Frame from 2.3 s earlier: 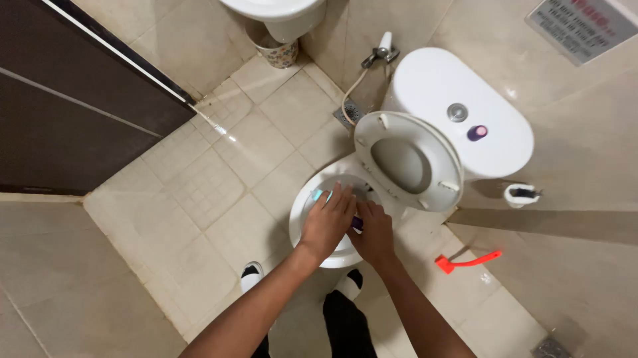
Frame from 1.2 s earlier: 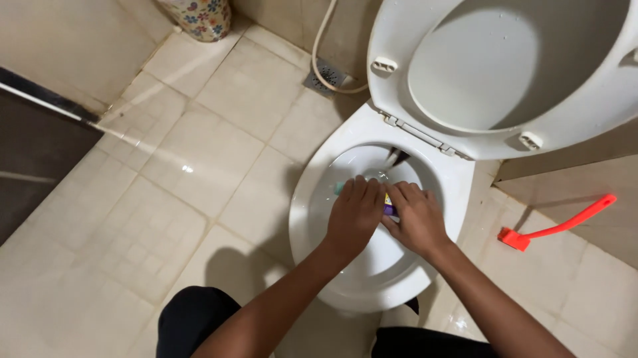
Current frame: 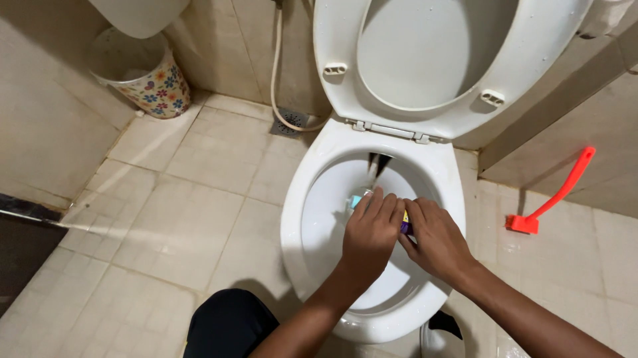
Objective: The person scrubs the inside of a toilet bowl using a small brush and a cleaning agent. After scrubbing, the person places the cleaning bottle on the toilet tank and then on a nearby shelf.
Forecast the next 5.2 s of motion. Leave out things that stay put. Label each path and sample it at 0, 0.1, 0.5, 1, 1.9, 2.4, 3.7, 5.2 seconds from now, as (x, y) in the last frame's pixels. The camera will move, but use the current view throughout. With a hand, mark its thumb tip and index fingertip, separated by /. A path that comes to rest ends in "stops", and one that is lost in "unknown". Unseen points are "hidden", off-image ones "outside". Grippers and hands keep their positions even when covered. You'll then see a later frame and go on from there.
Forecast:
teal scrub brush with purple label: (387, 214) (388, 214) (387, 206) (396, 184) (390, 173) (370, 192) (363, 231) (383, 179)
left hand: (392, 221)/(397, 201) (393, 222)/(398, 201) (391, 215)/(393, 188) (395, 195)/(392, 166) (392, 201)/(386, 163) (374, 213)/(366, 182) (356, 237)/(355, 221) (385, 200)/(384, 171)
right hand: (402, 233)/(405, 206) (403, 234)/(406, 206) (403, 224)/(402, 194) (412, 197)/(409, 175) (398, 188)/(398, 168) (385, 205)/(377, 182) (378, 242)/(367, 216) (400, 197)/(397, 178)

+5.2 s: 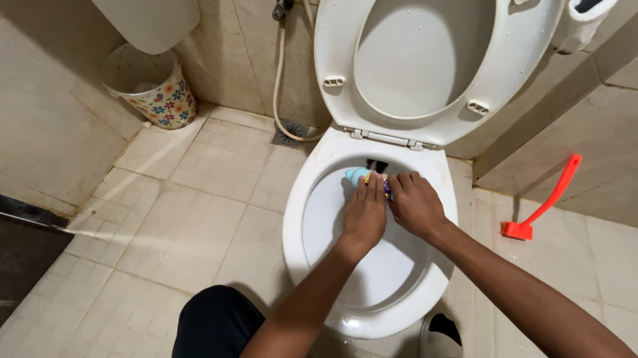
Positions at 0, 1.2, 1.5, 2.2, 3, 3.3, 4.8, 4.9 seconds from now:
teal scrub brush with purple label: (377, 183) (361, 235) (382, 254) (401, 240) (376, 191) (356, 193) (404, 214) (406, 222)
left hand: (379, 204)/(378, 176) (359, 250)/(358, 220) (383, 271)/(378, 246) (407, 250)/(410, 243) (373, 196)/(374, 177) (349, 200)/(351, 179) (399, 220)/(410, 206) (400, 229)/(414, 210)
right hand: (393, 200)/(390, 181) (387, 243)/(367, 219) (409, 256)/(382, 239) (413, 248)/(410, 238) (400, 200)/(386, 184) (380, 201)/(365, 186) (425, 217)/(419, 207) (429, 227)/(414, 212)

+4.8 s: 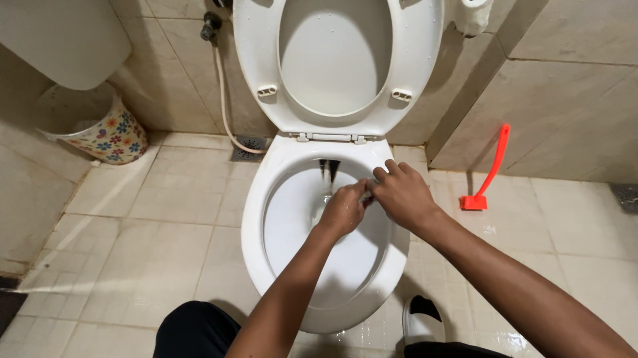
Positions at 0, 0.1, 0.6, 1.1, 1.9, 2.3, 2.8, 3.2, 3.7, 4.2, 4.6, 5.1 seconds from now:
teal scrub brush with purple label: (365, 196) (367, 202) (360, 230) (327, 231) (339, 199) (354, 186) (343, 190) (327, 201) (317, 226) (337, 184) (342, 181) (318, 201)
left hand: (362, 202)/(369, 187) (364, 210)/(374, 190) (362, 246)/(354, 229) (322, 244)/(316, 233) (330, 197)/(337, 192) (350, 191)/(357, 185) (334, 195)/(342, 189) (320, 205)/(326, 197) (312, 230)/(315, 224) (335, 188)/(338, 183) (340, 182)/(343, 179) (313, 204)/(318, 195)
right hand: (383, 194)/(377, 185) (388, 202)/(373, 191) (382, 231)/(359, 223) (343, 240)/(321, 221) (348, 206)/(355, 199) (363, 203)/(373, 199) (351, 201)/(360, 195) (338, 209)/(344, 199) (328, 236)/(331, 222) (345, 195)/(355, 187) (353, 191)/(359, 181) (329, 212)/(334, 195)

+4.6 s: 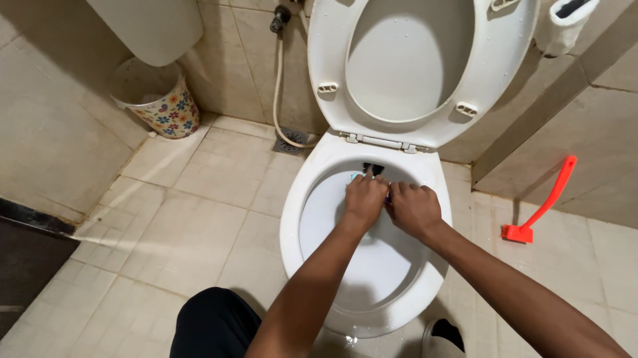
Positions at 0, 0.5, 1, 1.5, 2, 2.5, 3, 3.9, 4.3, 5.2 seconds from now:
teal scrub brush with purple label: (379, 190) (352, 206) (354, 233) (395, 256) (411, 245) (402, 220) (385, 193) (342, 224) (356, 195) (413, 214)
left hand: (376, 191)/(380, 189) (346, 208)/(352, 200) (350, 245)/(347, 237) (402, 273)/(387, 268) (423, 261)/(407, 251) (414, 226)/(407, 217) (389, 194)/(389, 183) (329, 233)/(334, 224) (346, 199)/(350, 192) (416, 220)/(416, 211)
right hand: (388, 202)/(397, 193) (361, 220)/(369, 203) (366, 245)/(355, 221) (416, 261)/(397, 250) (427, 252)/(432, 244) (417, 214)/(420, 213) (401, 192)/(399, 185) (353, 233)/(345, 211) (364, 202)/(365, 186) (432, 218)/(428, 207)

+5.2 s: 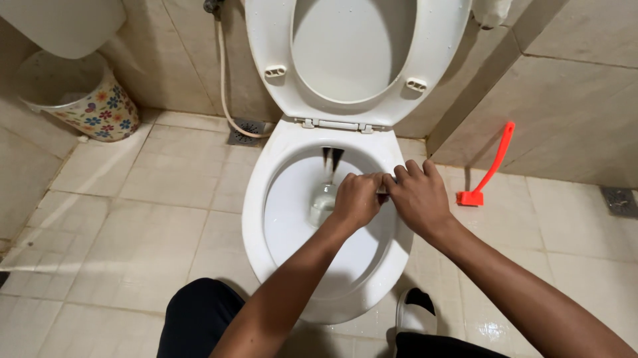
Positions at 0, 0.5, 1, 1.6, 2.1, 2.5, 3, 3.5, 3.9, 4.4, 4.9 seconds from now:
teal scrub brush with purple label: (381, 189) (372, 228) (328, 229) (336, 183) (350, 167) (329, 177) (331, 176) (342, 165) (323, 181) (327, 215) (364, 233)
left hand: (384, 195)/(383, 186) (378, 240)/(372, 227) (316, 244)/(318, 237) (335, 187)/(336, 179) (348, 178)/(350, 159) (329, 185)/(328, 169) (328, 182)/(328, 170) (340, 171)/(340, 160) (317, 192)/(317, 178) (326, 229)/(317, 217) (372, 246)/(358, 241)
right hand: (399, 191)/(394, 181) (386, 224)/(374, 221) (338, 239)/(319, 218) (348, 195)/(346, 174) (360, 182)/(361, 163) (341, 190)/(337, 167) (342, 187)/(338, 168) (352, 175)/(351, 158) (335, 190)/(329, 170) (342, 220)/(320, 205) (380, 237)/(366, 227)

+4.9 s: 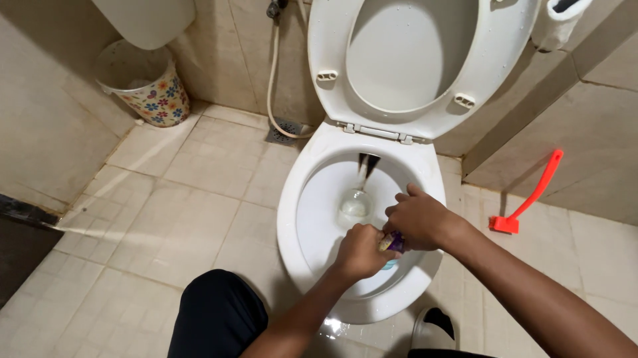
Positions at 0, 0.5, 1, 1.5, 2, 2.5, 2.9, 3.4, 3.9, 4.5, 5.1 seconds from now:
teal scrub brush with purple label: (391, 243) (395, 224) (387, 185) (356, 185) (348, 202) (383, 184) (399, 208) (391, 235) (351, 220) (369, 189) (395, 184)
left hand: (398, 258)/(384, 250) (406, 233)/(393, 230) (387, 187)/(390, 175) (348, 198)/(348, 181) (337, 214)/(340, 197) (377, 190)/(379, 182) (399, 215)/(393, 211) (394, 251)/(382, 241) (345, 235)/(348, 232) (364, 196)/(366, 176) (387, 190)/(393, 174)
right hand: (408, 249)/(393, 237) (406, 230)/(413, 222) (403, 189)/(402, 179) (377, 194)/(362, 176) (364, 208)/(350, 193) (398, 193)/(391, 176) (409, 217)/(407, 206) (402, 248)/(398, 234) (364, 228)/(354, 208) (378, 204)/(377, 181) (400, 196)/(404, 180)

